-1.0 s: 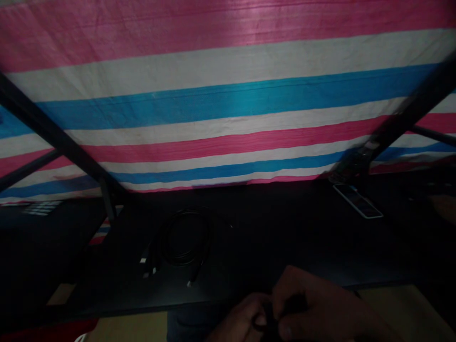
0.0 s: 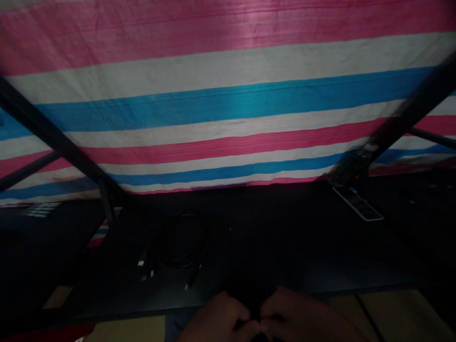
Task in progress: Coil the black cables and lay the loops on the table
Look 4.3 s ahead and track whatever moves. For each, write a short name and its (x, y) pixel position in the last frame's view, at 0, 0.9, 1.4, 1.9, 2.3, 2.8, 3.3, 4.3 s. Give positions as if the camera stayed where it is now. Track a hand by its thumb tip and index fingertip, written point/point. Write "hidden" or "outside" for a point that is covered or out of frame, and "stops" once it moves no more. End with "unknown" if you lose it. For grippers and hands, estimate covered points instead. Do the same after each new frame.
black cable: (258, 325) (256, 324) (254, 323) (263, 318) (253, 339) (260, 337) (258, 337) (249, 332)
right hand: (270, 329)/outside (268, 320)/(267, 324) (268, 322)/(278, 340) (279, 315)/(295, 334) (266, 341)/outside outside (269, 339)/outside outside

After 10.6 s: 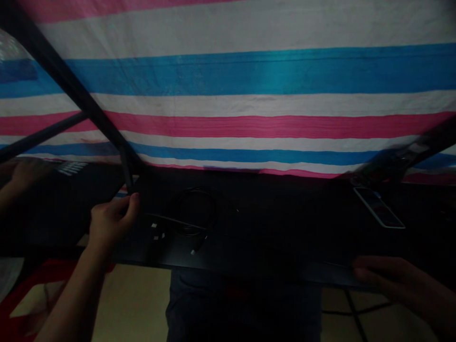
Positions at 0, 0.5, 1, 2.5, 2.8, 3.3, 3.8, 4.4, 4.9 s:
black cable: (239, 239) (230, 175) (219, 213) (239, 230) (250, 247) (248, 240) (238, 225) (254, 230) (243, 220)
left hand: (141, 200)/(136, 214) (182, 208)/(188, 231) (217, 224)/(219, 256) (200, 198)/(202, 214) (231, 230)/(230, 254) (218, 207)/(201, 232) (197, 197)/(196, 220) (213, 209)/(218, 234) (206, 206)/(208, 230)

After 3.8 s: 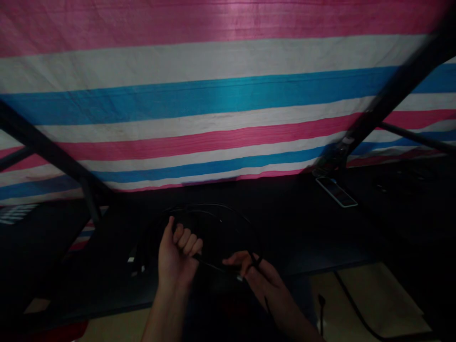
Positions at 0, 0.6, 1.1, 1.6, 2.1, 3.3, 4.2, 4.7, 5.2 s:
black cable: (217, 237) (232, 239) (223, 231) (236, 232) (222, 255) (220, 214) (251, 219) (262, 217) (273, 214)
left hand: (173, 218)/(174, 243) (191, 227)/(199, 252) (184, 226)/(188, 251) (205, 237)/(211, 265) (212, 233)/(206, 214) (180, 220)/(191, 228) (242, 231)/(249, 241) (250, 232)/(248, 230) (271, 219)/(262, 217)
right hand: (248, 266)/(241, 276) (275, 227)/(255, 229) (268, 250)/(248, 240) (253, 249)/(249, 240) (241, 250)/(236, 254) (247, 232)/(237, 235) (275, 203)/(274, 201) (279, 206)/(275, 203) (289, 206)/(288, 200)

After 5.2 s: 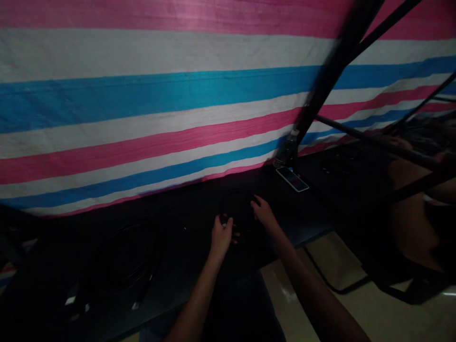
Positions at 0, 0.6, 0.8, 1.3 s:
black cable: (239, 211) (239, 201) (238, 202) (231, 199)
left hand: (235, 217)/(228, 216) (215, 200)/(217, 199) (224, 202)/(223, 198) (221, 209)/(227, 205)
right hand: (252, 201)/(252, 195) (262, 194)/(257, 189) (255, 223)/(251, 212) (235, 216)/(239, 209)

